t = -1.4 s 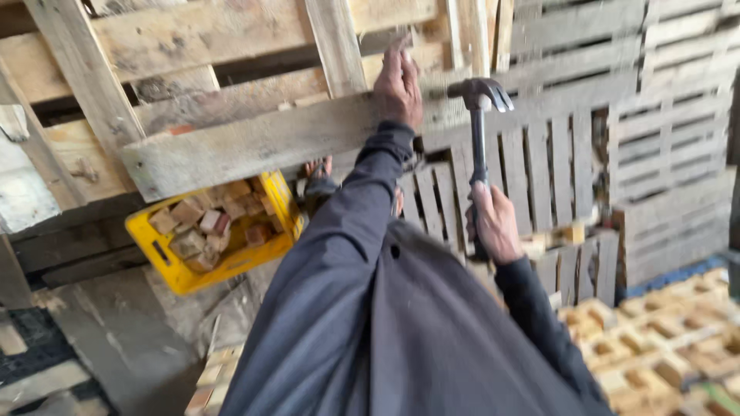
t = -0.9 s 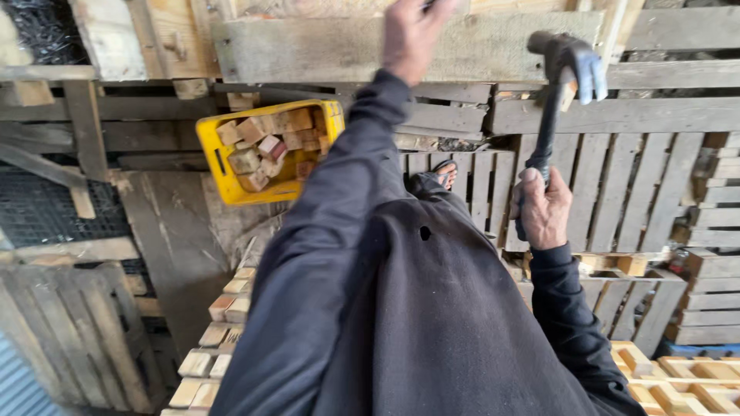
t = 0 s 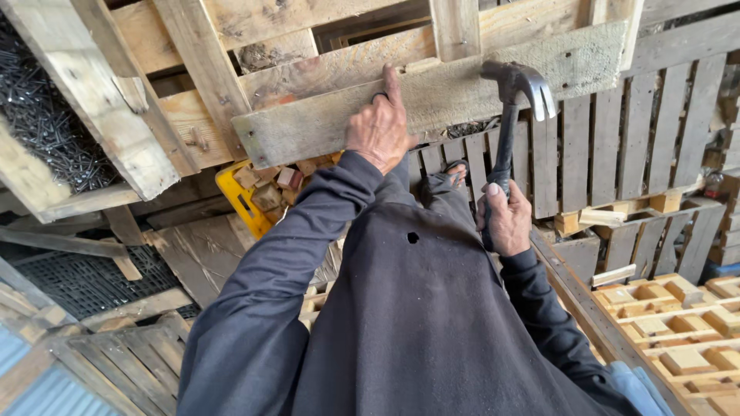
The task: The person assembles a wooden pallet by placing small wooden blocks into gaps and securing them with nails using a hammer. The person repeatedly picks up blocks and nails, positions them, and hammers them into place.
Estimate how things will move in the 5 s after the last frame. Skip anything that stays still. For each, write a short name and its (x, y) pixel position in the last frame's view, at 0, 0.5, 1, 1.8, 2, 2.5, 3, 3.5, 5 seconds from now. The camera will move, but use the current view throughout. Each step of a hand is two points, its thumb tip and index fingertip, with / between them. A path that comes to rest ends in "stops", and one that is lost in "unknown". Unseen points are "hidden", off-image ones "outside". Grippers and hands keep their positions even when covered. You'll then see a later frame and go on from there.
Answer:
claw hammer with black handle: (506, 139) (480, 171) (485, 226) outside (481, 5) (481, 5) (481, 5) (481, 5) hidden
left hand: (417, 142)/(380, 69) (408, 108)/(385, 60) (406, 121)/(387, 110) (296, 149)/(240, 89) (291, 147)/(249, 96) (266, 45)/outside (400, 108)/(392, 60) (403, 116)/(381, 76) (420, 121)/(396, 89)
right hand: (492, 187)/(487, 194) (471, 215)/(471, 220) (480, 265)/(483, 259) (500, 33)/outside (385, 150)/(354, 76) (379, 142)/(345, 87) (438, 148)/(458, 96) (415, 119)/(411, 85) (420, 135)/(445, 77)

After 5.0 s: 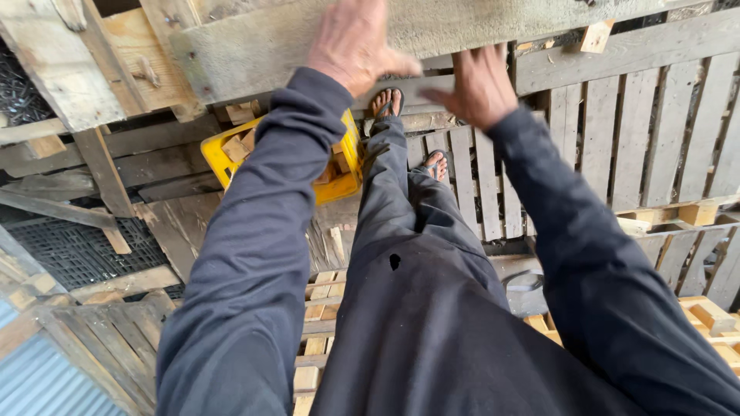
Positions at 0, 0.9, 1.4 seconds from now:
claw hammer with black handle: hidden outside (485, 107)
left hand: (416, 63)/(385, 15) (349, 0)/outside (351, 5)/outside
right hand: (419, 92)/(451, 18) outside (478, 167)/(485, 167)

